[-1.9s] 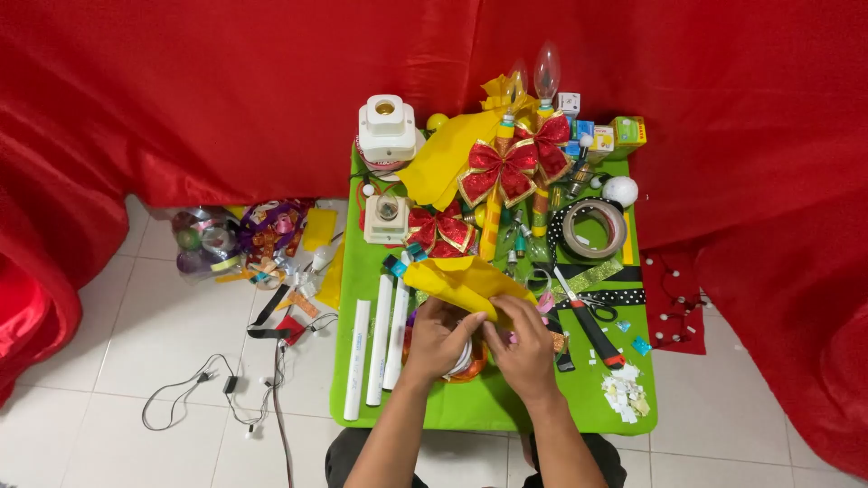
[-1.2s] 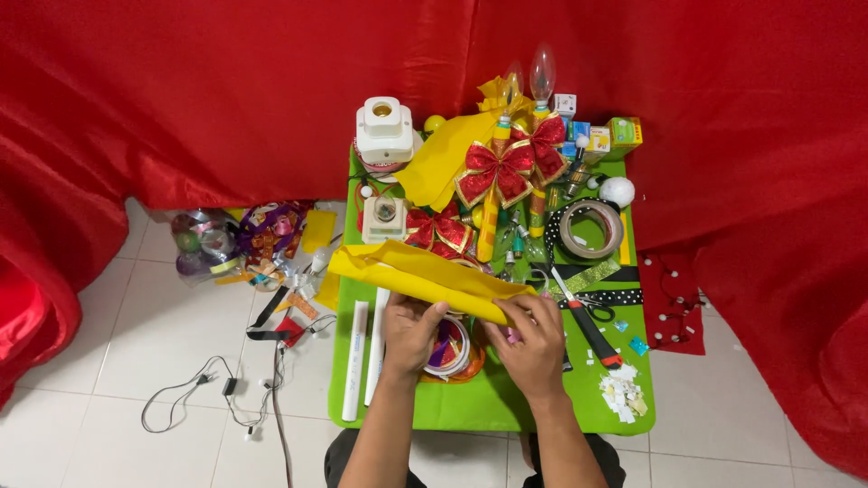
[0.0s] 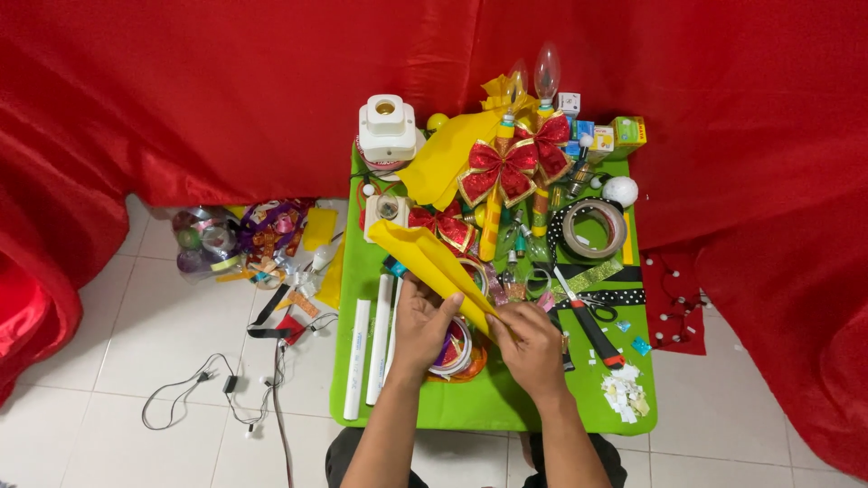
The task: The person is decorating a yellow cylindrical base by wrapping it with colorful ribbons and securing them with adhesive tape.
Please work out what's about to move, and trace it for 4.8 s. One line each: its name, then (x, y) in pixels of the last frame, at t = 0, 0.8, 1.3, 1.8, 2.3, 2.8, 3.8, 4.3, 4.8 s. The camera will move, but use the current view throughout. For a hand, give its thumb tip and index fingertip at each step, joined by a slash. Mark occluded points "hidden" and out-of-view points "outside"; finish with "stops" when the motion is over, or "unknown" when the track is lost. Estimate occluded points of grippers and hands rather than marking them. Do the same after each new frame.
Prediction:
yellow paper-wrapped tube: (437, 275) (440, 280) (440, 277) (452, 270) (430, 273) (453, 276) (457, 293) (483, 332) (491, 410)
left hand: (461, 296)/(439, 267) (467, 297)/(444, 273) (469, 296)/(448, 270) (467, 303)/(458, 275) (442, 286)/(424, 265) (476, 311)/(457, 281) (473, 321)/(464, 289) (389, 301)/(423, 259) (374, 298)/(410, 284)
right hand: (491, 315)/(488, 317) (473, 336)/(477, 313) (469, 335)/(473, 308) (476, 339)/(485, 306) (520, 307)/(495, 302) (477, 338)/(482, 309) (489, 341)/(493, 315) (523, 369)/(518, 341) (529, 422)/(525, 398)

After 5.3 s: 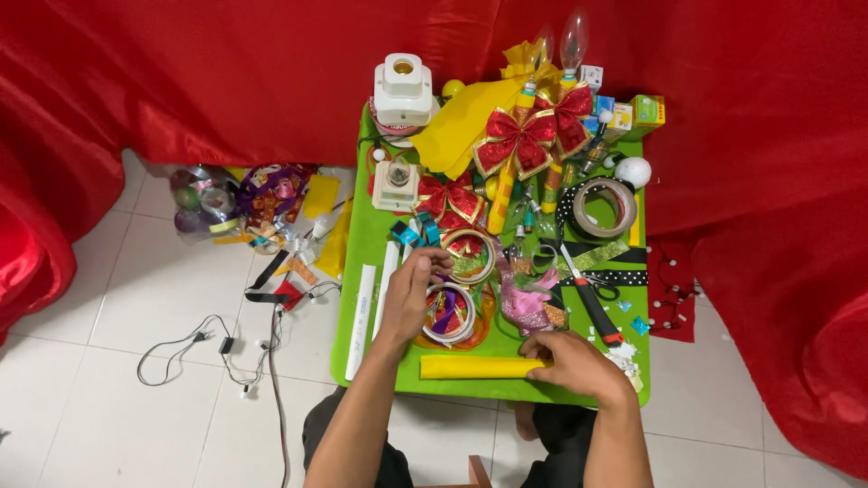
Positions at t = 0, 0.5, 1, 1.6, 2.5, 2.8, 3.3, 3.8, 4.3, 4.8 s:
white tape roll: (446, 313) (446, 312) (450, 303) (475, 288) (511, 273) (513, 287) (521, 279) (518, 280) (517, 280) (517, 298)
left hand: (422, 256)/(449, 255) (448, 297)/(456, 282) (441, 282)/(455, 276) (452, 272)/(458, 256) (486, 287)/(492, 257) (494, 292)/(495, 260) (502, 294)/(498, 274) (496, 284)/(493, 278) (489, 279)/(490, 281) (489, 319)/(509, 291)
right hand: (532, 380)/(526, 355) (508, 335)/(504, 310) (509, 305)/(507, 291) (485, 330)/(485, 296) (539, 297)/(547, 294) (505, 299)/(521, 293) (508, 297)/(525, 294) (504, 299)/(524, 297) (510, 298)/(529, 295) (520, 310)/(525, 300)

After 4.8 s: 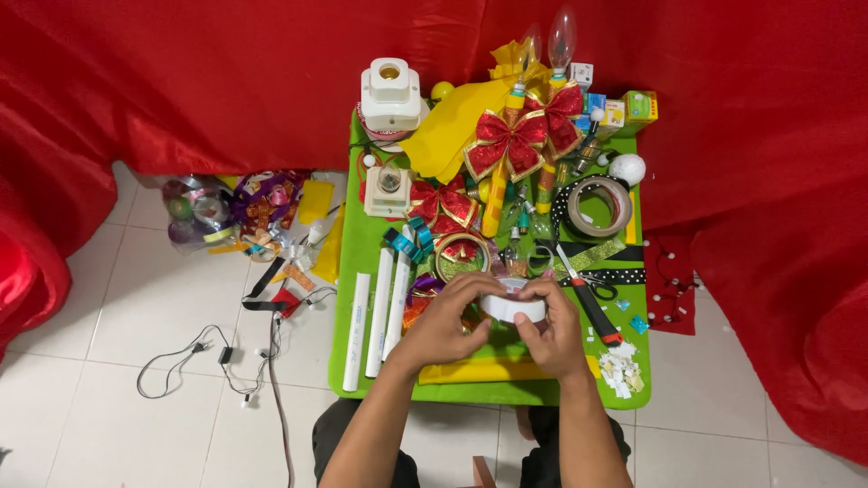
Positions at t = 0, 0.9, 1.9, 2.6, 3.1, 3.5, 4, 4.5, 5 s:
white tape roll: (513, 301) (471, 265) (431, 243) (436, 245) (445, 248) (445, 249) (443, 248) (445, 250) (451, 253)
red and black utility knife: (589, 302) (585, 296) (519, 290) (511, 303) (508, 301) (507, 300) stops
left hand: (484, 323)/(504, 295) (469, 289)/(467, 273) (425, 262)/(438, 266) (440, 270)/(450, 261) (453, 279)/(462, 269) (454, 282)/(462, 270) (456, 283)/(460, 272) (457, 288)/(461, 273) (464, 292)/(465, 277)
right hand: (515, 314)/(520, 303) (586, 320)/(598, 306) (517, 303)/(525, 287) (516, 315)/(519, 298) (515, 310)/(518, 297) stops

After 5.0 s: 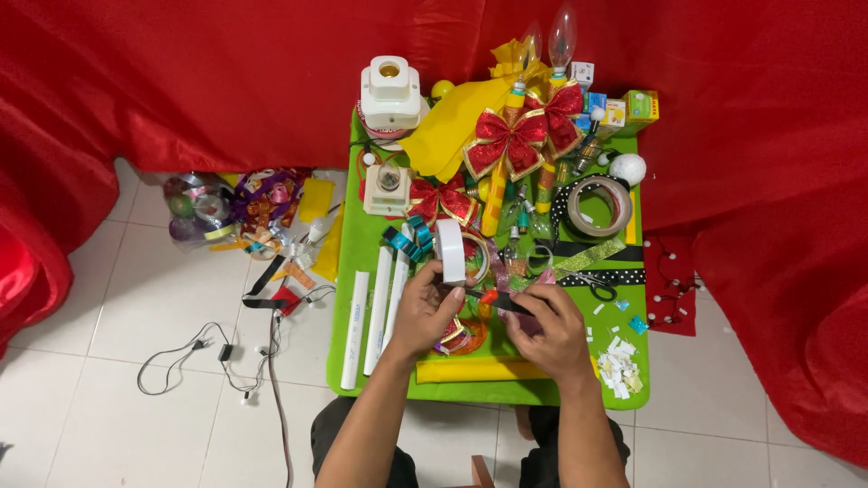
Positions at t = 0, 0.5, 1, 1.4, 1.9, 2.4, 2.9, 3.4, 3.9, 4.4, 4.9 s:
white tape roll: (450, 252) (449, 251) (449, 252) (452, 252) (457, 255) (460, 255) (461, 255) (452, 252) (445, 251) (432, 246) (452, 253)
red and black utility knife: (500, 300) (500, 299) (501, 299) (500, 298) (499, 297) (502, 296) (506, 296) (511, 293) (519, 292) (580, 278) (594, 290)
left hand: (464, 292)/(464, 277) (460, 287)/(463, 277) (461, 286)/(467, 275) (462, 287)/(466, 276) (468, 291)/(470, 283) (471, 291)/(473, 285) (473, 293)/(474, 287) (463, 293)/(463, 285) (458, 286)/(460, 276) (441, 274)/(446, 259) (476, 292)/(464, 273)
right hand: (511, 308)/(514, 297) (511, 307)/(514, 297) (510, 308)/(514, 297) (512, 305)/(514, 296) (510, 305)/(513, 296) (512, 304)/(516, 296) (512, 301)/(518, 294) (521, 299)/(524, 291) (525, 299)/(532, 291) (585, 297)/(593, 276) (597, 309)/(604, 293)

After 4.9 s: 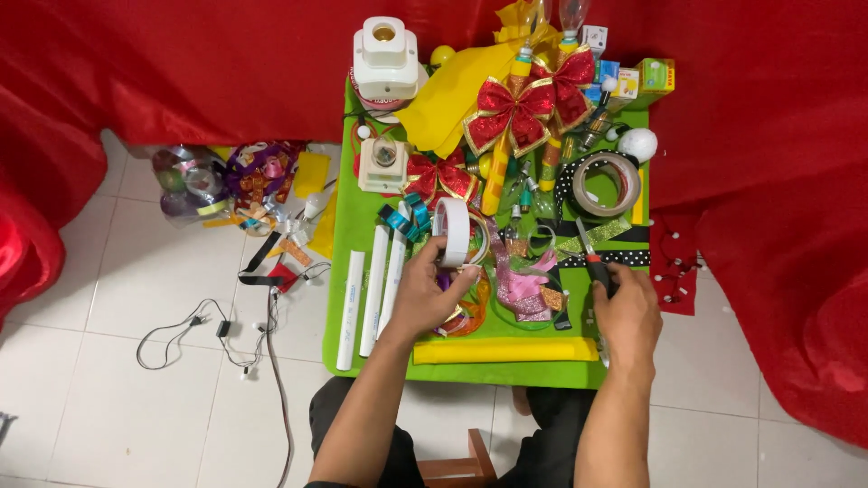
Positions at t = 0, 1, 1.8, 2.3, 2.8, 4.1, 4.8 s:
white tape roll: (452, 232) (472, 245) (459, 235) stops
small piece of white tape: (473, 271) (499, 298) (496, 303) (513, 287) (520, 313) (523, 334) (504, 344)
left hand: (476, 272)/(464, 253) (502, 304)/(481, 263) (495, 307)/(465, 243) (468, 272)/(475, 247) (473, 284)/(479, 265) (475, 365)/(479, 352) (479, 368)/(486, 349)
right hand: (599, 289)/(607, 272) (509, 299)/(502, 297) (504, 310)/(504, 305) (524, 301)/(521, 292) (533, 328)/(527, 311) (558, 326)/(529, 337) (520, 339)/(514, 354)

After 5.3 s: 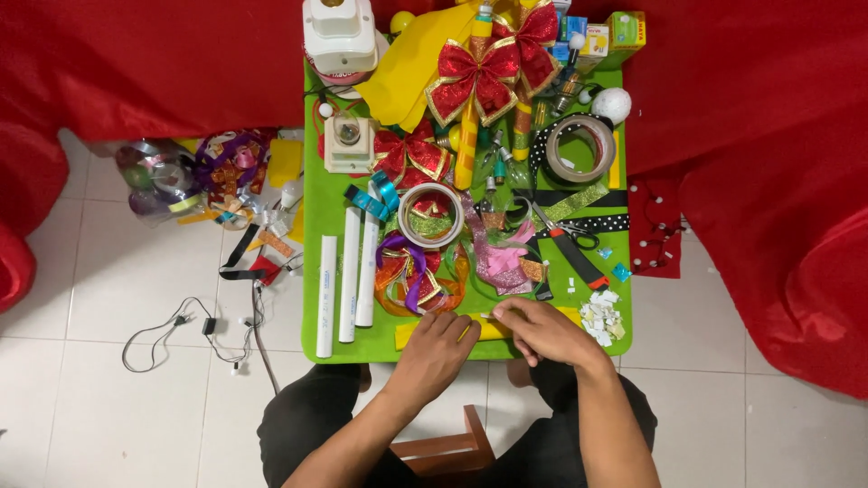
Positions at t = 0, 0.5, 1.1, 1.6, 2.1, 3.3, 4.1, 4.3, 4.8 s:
left hand: (466, 342)/(472, 322) (467, 343)/(474, 321) (468, 343)/(475, 321) (469, 342)/(476, 320) (469, 342)/(476, 320) (474, 342)/(484, 316) (482, 345)/(491, 317) (483, 343)/(493, 315) (486, 341)/(504, 317)
right hand: (499, 313)/(497, 329) (497, 314)/(497, 329) (495, 314)/(498, 328) (493, 315)/(498, 329) (494, 316)/(497, 327) (504, 318)/(500, 309) (522, 288)/(515, 279) (520, 289)/(514, 280) (517, 283)/(511, 272)

